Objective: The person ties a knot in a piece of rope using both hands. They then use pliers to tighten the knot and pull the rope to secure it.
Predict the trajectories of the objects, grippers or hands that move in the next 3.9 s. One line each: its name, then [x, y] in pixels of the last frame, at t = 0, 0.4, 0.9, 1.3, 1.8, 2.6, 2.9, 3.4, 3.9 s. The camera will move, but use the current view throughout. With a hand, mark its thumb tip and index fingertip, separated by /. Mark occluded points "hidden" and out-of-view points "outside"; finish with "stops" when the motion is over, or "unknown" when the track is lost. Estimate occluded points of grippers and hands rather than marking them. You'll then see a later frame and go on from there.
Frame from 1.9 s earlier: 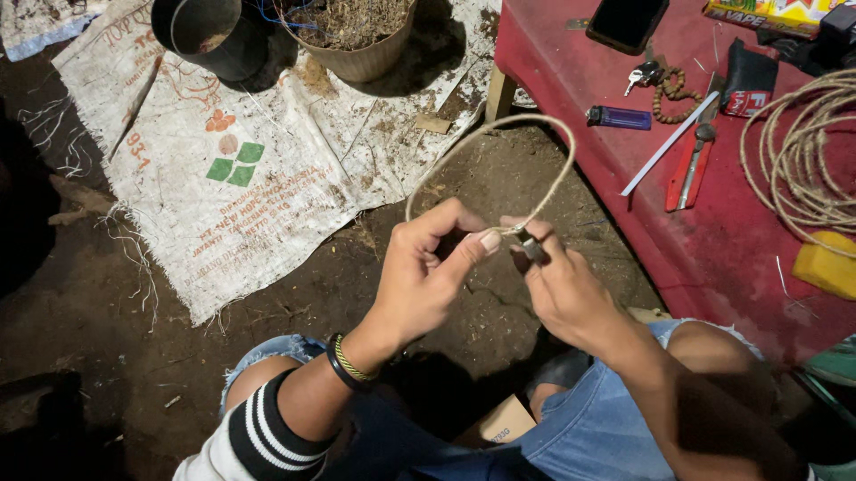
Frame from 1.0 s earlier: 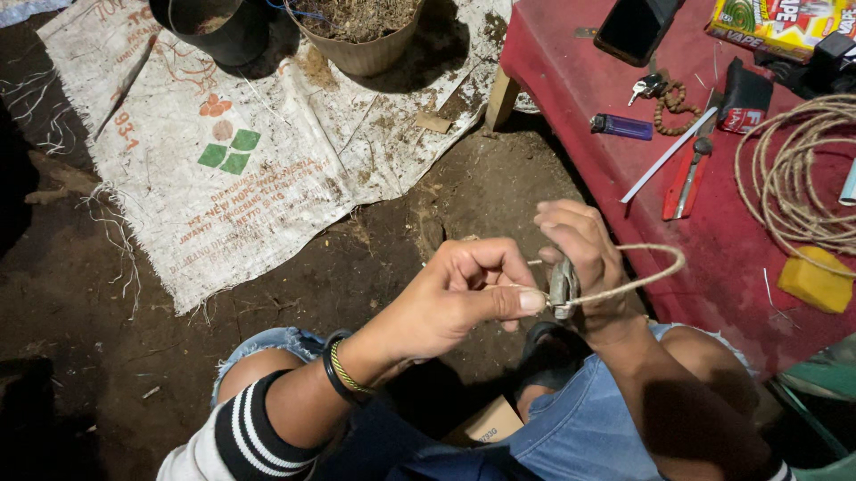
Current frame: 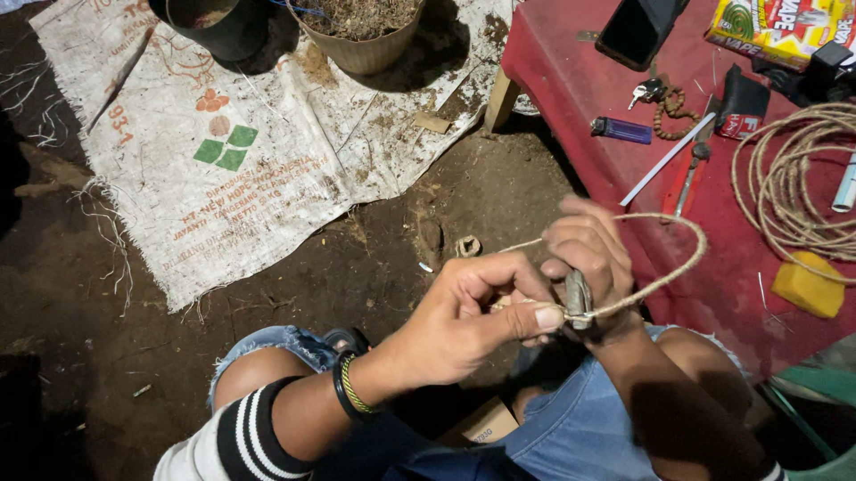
twine rope loop: [675, 219] [686, 218] [680, 218] [677, 220] [545, 56] [535, 13] [536, 11] [529, 7] [525, 18]
metal pliers: [578, 298] [585, 305] [581, 299] [577, 298] [563, 257] [562, 265] [566, 264] [570, 270] [570, 270]
left hand: [552, 320]/[541, 322] [560, 326]/[550, 331] [555, 321]/[549, 324] [552, 317]/[546, 320] [513, 308]/[509, 287] [522, 314]/[529, 293] [526, 316]/[531, 298] [529, 324]/[530, 301] [536, 320]/[544, 298]
right hand: [542, 257]/[562, 248] [530, 267]/[563, 264] [534, 236]/[557, 267] [531, 240]/[555, 263] [551, 243]/[547, 199] [540, 249]/[541, 229] [535, 254]/[541, 224] [530, 264]/[545, 251] [521, 250]/[546, 266]

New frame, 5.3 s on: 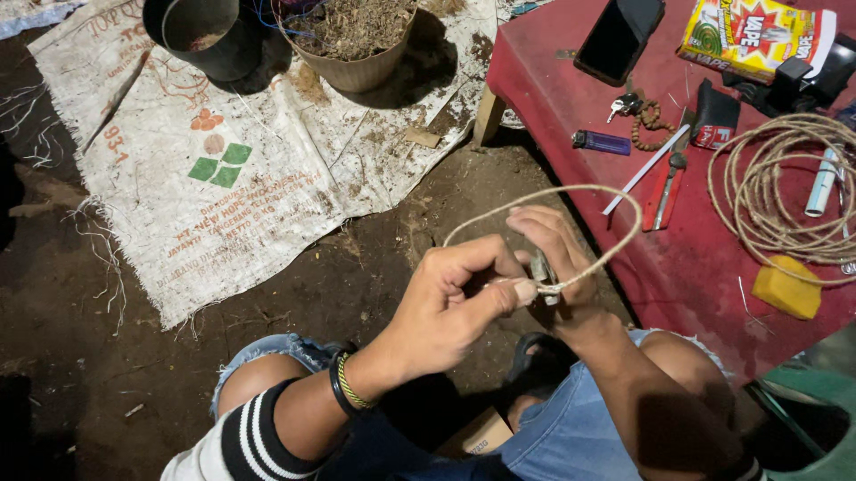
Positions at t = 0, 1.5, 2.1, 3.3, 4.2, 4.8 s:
twine rope loop: [588, 187] [664, 233] [670, 256] [511, 35] [515, 47] [516, 43]
metal pliers: [543, 277] [563, 301] [565, 300] [551, 259] [553, 266] [566, 285]
left hand: [529, 290]/[509, 299] [543, 315]/[531, 322] [549, 316]/[539, 323] [515, 316]/[521, 293] [512, 322]/[520, 299] [529, 345]/[528, 317]
right hand: [510, 257]/[519, 219] [516, 279]/[542, 262] [520, 249]/[548, 274] [521, 255]/[517, 228] [528, 261]/[532, 248] [522, 271]/[540, 282]

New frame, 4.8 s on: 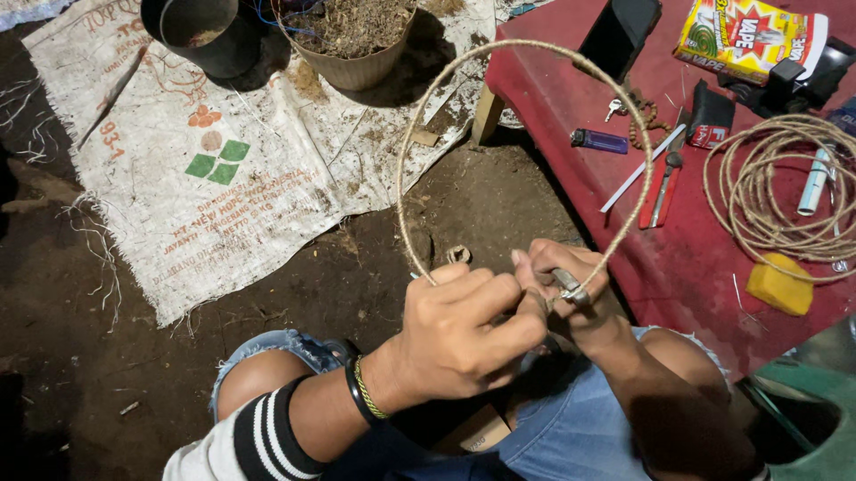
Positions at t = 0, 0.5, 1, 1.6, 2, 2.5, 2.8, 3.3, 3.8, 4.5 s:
twine rope loop: [524, 43] [521, 98] [543, 128] [587, 175] [588, 153] [604, 173] [609, 180] [611, 181] [576, 147] [524, 167]
metal pliers: [568, 285] [547, 254] [545, 256] [554, 272] [564, 270] [567, 286] [572, 290] [569, 282] [557, 268] [660, 206]
left hand: [534, 342]/[533, 314] [508, 273]/[497, 265] [520, 263]/[503, 264] [537, 283]/[523, 291] [536, 295]/[518, 299] [541, 302]/[525, 311] [550, 315]/[545, 321] [554, 312]/[551, 321] [536, 288]/[533, 287] [468, 209]/[458, 218]
right hand: [525, 270]/[542, 282] [526, 250]/[526, 244] [525, 252]/[522, 228] [526, 253]/[538, 232] [529, 248]/[543, 213] [527, 262]/[546, 253] [525, 235]/[549, 261] [535, 219]/[557, 252] [515, 239]/[538, 230] [642, 223]/[669, 212]

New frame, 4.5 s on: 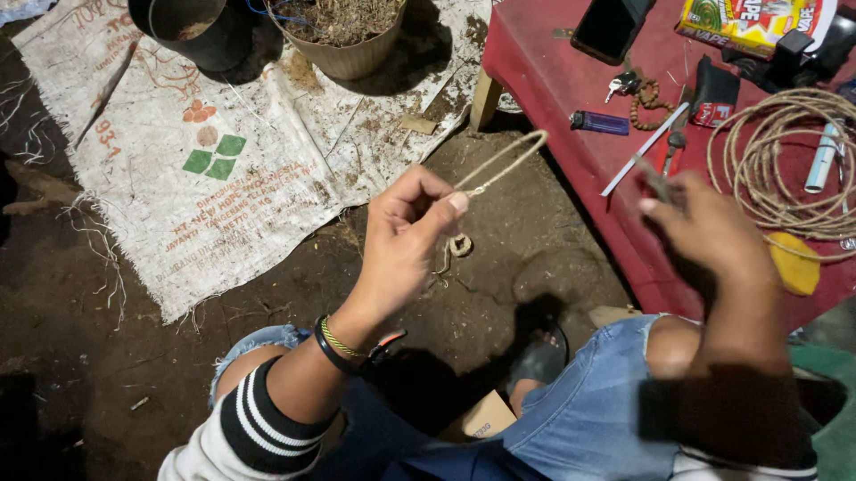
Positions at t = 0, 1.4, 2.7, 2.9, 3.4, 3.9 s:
twine rope loop: [515, 154] [488, 81] [395, 78] [421, 75] [426, 68] [421, 86]
metal pliers: [661, 188] [687, 205] stops
left hand: [459, 199]/[450, 208] [437, 170]/[441, 167] [401, 140]/[399, 146] [409, 141]/[409, 145] [403, 139]/[403, 143] [399, 150]/[398, 157]
right hand: [643, 206]/[671, 194] [461, 231]/[465, 223] [522, 211]/[521, 210] [511, 215]/[511, 214] [656, 152]/[668, 146] [676, 175]/[686, 172]

